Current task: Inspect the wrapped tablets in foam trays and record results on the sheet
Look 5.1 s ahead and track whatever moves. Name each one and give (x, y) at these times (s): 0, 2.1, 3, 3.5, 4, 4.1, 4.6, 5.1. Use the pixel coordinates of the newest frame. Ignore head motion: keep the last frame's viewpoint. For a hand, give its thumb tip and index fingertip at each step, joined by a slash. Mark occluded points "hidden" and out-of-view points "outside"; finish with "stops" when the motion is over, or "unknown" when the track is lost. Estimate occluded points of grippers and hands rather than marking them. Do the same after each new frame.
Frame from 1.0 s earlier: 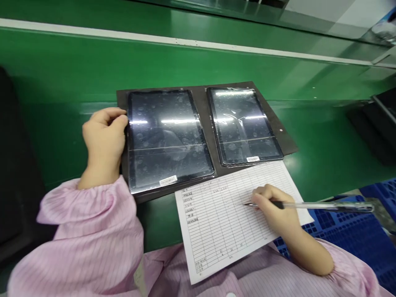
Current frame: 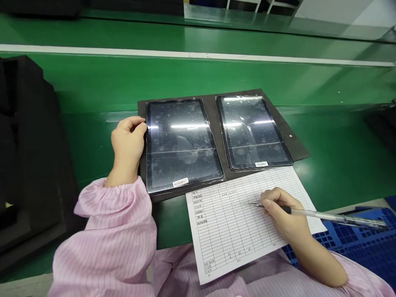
clear pen with black grip: (317, 214) (296, 196) hidden hidden (106, 106) (109, 101) (136, 58) (160, 73)
film-wrapped black tablet: hidden hidden hidden hidden hidden hidden (13, 111) (59, 115)
right hand: (260, 201)/(267, 211) (246, 183)/(256, 196) unknown

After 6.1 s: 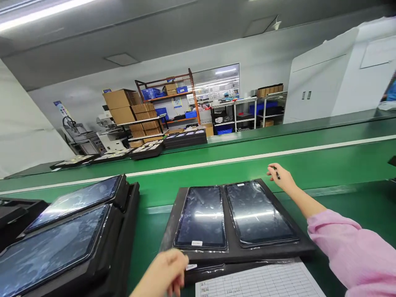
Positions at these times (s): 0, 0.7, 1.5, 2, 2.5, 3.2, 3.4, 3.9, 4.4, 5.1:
clear pen with black grip: (276, 172) (263, 188) (286, 247) (288, 249) (304, 190) (263, 198) (271, 228) outside outside outside
film-wrapped black tablet: (202, 216) (207, 214) (162, 203) (157, 219) (151, 240) (129, 266) (147, 262) (145, 279) (140, 277) (144, 257)
film-wrapped black tablet: (257, 212) (257, 210) (250, 199) (249, 202) (263, 199) (260, 220) (261, 234) stops
small red and white sticker: hidden hidden hidden hidden (209, 213) (179, 256) (206, 248) (184, 291) (181, 272) (184, 251)
left hand: (190, 255)/(184, 271) (198, 199)/(192, 206) (153, 208)/(145, 212) unknown
right hand: (269, 171)/(266, 169) (255, 195)/(262, 193) (273, 216)/(268, 205) (274, 217)/(267, 208) (276, 185)/(278, 180) (262, 199)/(263, 197) (243, 212)/(246, 212) outside outside/(172, 292) (179, 279)/(178, 267)

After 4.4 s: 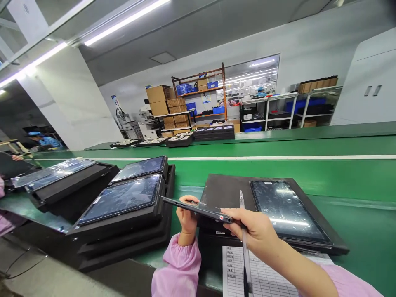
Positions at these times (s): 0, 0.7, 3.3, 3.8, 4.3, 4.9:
clear pen with black grip: (244, 243) (246, 243) (254, 256) (246, 241) (264, 211) (315, 243)
film-wrapped black tablet: (197, 210) (198, 201) (221, 191) (217, 184) (231, 183) (227, 195)
small red and white sticker: (222, 218) (224, 205) (234, 220) (228, 210) hidden hidden
right hand: (229, 224)/(221, 221) (229, 211)/(224, 209) (238, 239)/(233, 234) (231, 222)/(231, 222) (245, 199)/(254, 194) (291, 220)/(304, 229)

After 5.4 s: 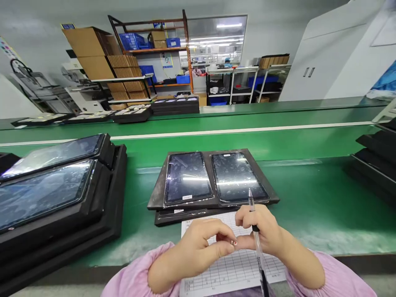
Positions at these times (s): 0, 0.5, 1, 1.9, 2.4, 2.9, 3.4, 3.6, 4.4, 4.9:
clear pen with black grip: (257, 243) (248, 268) (243, 274) (280, 252) (263, 213) (256, 213) (252, 209) (249, 214) (249, 214) (253, 215)
small red and white sticker: (235, 243) (231, 278) (229, 293) hidden hidden hidden hidden hidden hidden hidden
left hand: (235, 252)/(237, 256) (235, 288)/(229, 285) outside (184, 242)/(182, 252) (190, 245)/(189, 254) (195, 252)/(197, 256) (189, 251)/(192, 254) (188, 252)/(190, 256) (184, 246)/(183, 249) (191, 253)/(196, 250)
right hand: (237, 248)/(246, 233) (232, 287)/(239, 259) (222, 296)/(234, 268) (268, 241)/(254, 227) (241, 218)/(241, 225) (235, 214)/(233, 217) (227, 208)/(226, 207) (222, 211)/(224, 214) (222, 208)/(229, 216) (223, 209)/(229, 216)

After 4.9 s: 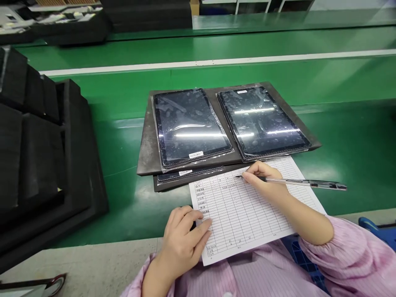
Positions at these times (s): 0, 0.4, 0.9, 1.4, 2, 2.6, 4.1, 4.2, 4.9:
clear pen with black grip: (291, 181) (288, 180) (286, 180) (288, 183) (290, 181) (292, 182) (288, 182) (290, 182) (283, 178)
left hand: (204, 228)/(210, 224) (202, 218)/(207, 221) (178, 205)/(180, 208) (177, 205)/(175, 204) (167, 204)/(165, 205) (164, 203)/(163, 206) (155, 206)/(155, 206) (154, 205)/(152, 205) (158, 199)/(147, 198)

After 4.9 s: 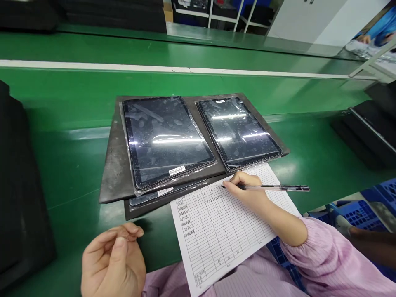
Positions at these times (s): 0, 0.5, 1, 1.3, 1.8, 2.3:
clear pen with black grip: (266, 187) (265, 187) (266, 187) (265, 187) (326, 217) (291, 147)
black foam tray: (197, 139) (197, 139) (197, 139) (197, 139) (197, 139) (201, 146)
left hand: (131, 234)/(116, 235) (120, 243)/(112, 244) (123, 239)/(115, 241) (122, 238)/(116, 243) (86, 252)/(65, 250) (112, 182)/(101, 171)
right hand: (226, 183)/(236, 192) (225, 182)/(234, 192) (226, 181)/(236, 191) (226, 181)/(236, 192) (285, 174)/(289, 170) (278, 130)/(270, 131)

